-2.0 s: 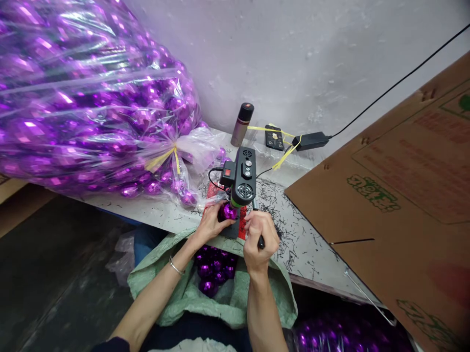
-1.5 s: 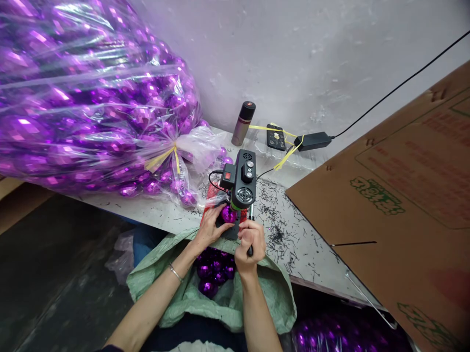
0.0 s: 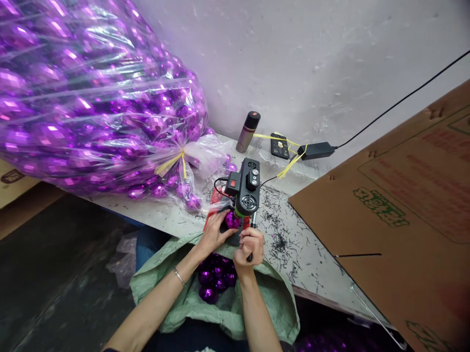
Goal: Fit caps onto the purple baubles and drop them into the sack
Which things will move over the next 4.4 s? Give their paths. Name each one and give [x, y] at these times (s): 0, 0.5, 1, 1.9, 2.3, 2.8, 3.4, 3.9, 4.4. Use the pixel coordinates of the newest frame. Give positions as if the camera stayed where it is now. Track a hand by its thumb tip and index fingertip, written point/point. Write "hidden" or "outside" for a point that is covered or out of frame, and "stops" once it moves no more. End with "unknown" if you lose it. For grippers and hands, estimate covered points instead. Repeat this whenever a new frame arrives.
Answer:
shiny purple bauble: [193, 203] [193, 203] [195, 201] [198, 196] [212, 213] [221, 215] [221, 213] [230, 219] [233, 218]
black press lever handle: [250, 251] [268, 245] [258, 249] [255, 250] [255, 250] [256, 250] [265, 246] [268, 244] [262, 248]
left hand: [235, 229]/[230, 211] [231, 240]/[230, 221] [203, 195]/[209, 190] [204, 199]/[199, 184] [209, 210]/[211, 204] [223, 222]/[218, 205] [223, 217]/[219, 205] [232, 227]/[229, 212] [234, 227]/[229, 211]
right hand: [248, 242]/[238, 244] [263, 229]/[251, 239] [255, 237]/[242, 244] [253, 238]/[242, 245] [253, 237]/[242, 245] [254, 238]/[242, 245] [262, 228]/[250, 239] [264, 226]/[251, 238] [257, 233]/[246, 241]

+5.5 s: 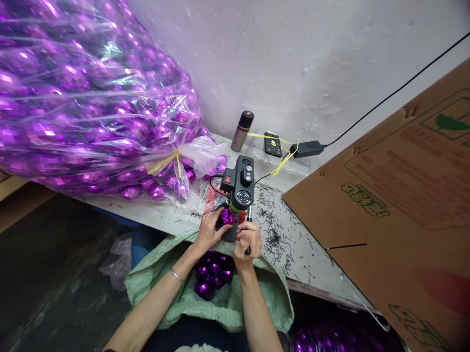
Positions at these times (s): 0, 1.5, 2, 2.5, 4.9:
shiny purple bauble: [228, 216] [224, 255] hidden hidden hidden
large clear bag of purple baubles: [93, 108] [93, 108] [93, 108] outside [63, 77]
black press lever handle: [248, 244] [258, 232] stops
left hand: [230, 224]/[225, 209] [222, 273]/[222, 245] [197, 254]/[207, 244] [91, 178]/[53, 191] [106, 124]/[76, 115]
right hand: [245, 235]/[235, 238] [243, 227]/[254, 219] [190, 192]/[193, 185] [181, 141]/[191, 146] [168, 151]/[164, 155]

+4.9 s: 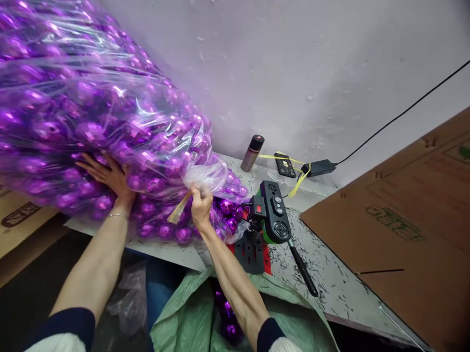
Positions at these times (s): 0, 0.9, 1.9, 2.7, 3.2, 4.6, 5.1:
shiny purple bauble: hidden hidden hidden hidden [200, 242] [250, 242] [251, 244]
large clear bag of purple baubles: [103, 127] [114, 136] [109, 127] [160, 171] stops
black press lever handle: [304, 272] [304, 272] [304, 272] [304, 272] [304, 272] [304, 272] [291, 284]
left hand: [129, 159]/[101, 152] [212, 218]/[222, 214] [214, 185]/[225, 170] [214, 226]/[213, 212] [197, 237]/[201, 228] [254, 252]/[245, 233] [254, 251]/[246, 233]
right hand: [193, 184]/[187, 187] [212, 252]/[215, 232] [218, 288]/[211, 273] [246, 323]/[234, 310] [245, 318]/[234, 307] [301, 296]/[327, 283] [287, 270]/[277, 277]

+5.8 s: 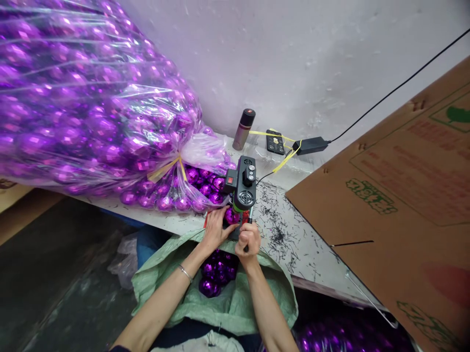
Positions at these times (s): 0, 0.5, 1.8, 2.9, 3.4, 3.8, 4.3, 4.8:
shiny purple bauble: [232, 216] [226, 238] hidden hidden hidden hidden hidden hidden
black press lever handle: [248, 243] [264, 239] [267, 233] [252, 244] [251, 242] [265, 233] [256, 239] [259, 238]
left hand: [235, 222]/[228, 207] [229, 249]/[224, 226] [230, 221]/[222, 206] [235, 223]/[229, 207] [234, 221]/[228, 207] [233, 230]/[228, 212] [220, 198]/[223, 188] [204, 205]/[190, 188]
right hand: [246, 236]/[238, 240] [258, 221]/[248, 233] [261, 213]/[254, 229] [249, 235]/[241, 238] [248, 234]/[240, 237] [258, 220]/[249, 230] [254, 225]/[244, 235] [256, 224]/[246, 234]

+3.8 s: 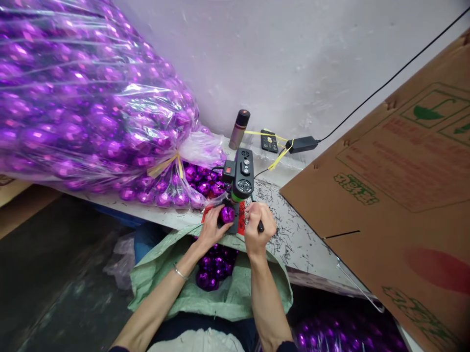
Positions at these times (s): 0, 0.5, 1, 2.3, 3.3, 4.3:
shiny purple bauble: hidden hidden [194, 194] [228, 210] [223, 208] [229, 210]
black press lever handle: [260, 223] [252, 229] [255, 227] [255, 229] [258, 226] [252, 230]
left hand: [230, 225]/[225, 208] [217, 195]/[219, 186] [202, 199]/[188, 183] [231, 217]/[224, 202] [225, 216]/[222, 199] [231, 219]/[227, 202]

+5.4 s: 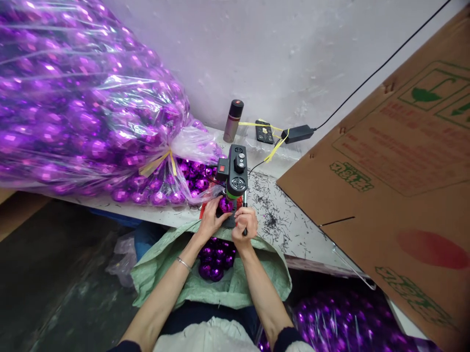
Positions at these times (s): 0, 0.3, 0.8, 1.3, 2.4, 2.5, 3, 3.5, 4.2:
shiny purple bauble: [226, 204] [227, 205] [218, 237] hidden hidden hidden hidden hidden hidden
shiny purple bauble: hidden hidden hidden [196, 179] [226, 206] [226, 205] [227, 206] [226, 204] hidden
black press lever handle: [245, 227] [253, 224] [251, 222] [251, 223] [255, 221] [255, 222] [246, 227] [245, 226] [250, 223]
left hand: [230, 212]/[224, 197] [230, 211]/[223, 196] [204, 201]/[208, 188] [204, 186]/[196, 169] [232, 210]/[225, 197] [232, 211]/[224, 198] [233, 211]/[224, 198] [230, 210]/[224, 197] [198, 193]/[200, 192]
right hand: [242, 219]/[234, 224] [248, 209]/[240, 219] [248, 209]/[239, 220] [247, 210]/[238, 219] [248, 207]/[240, 215] [248, 208]/[240, 217] [244, 219]/[236, 223] [244, 217]/[235, 223] [247, 210]/[239, 221]

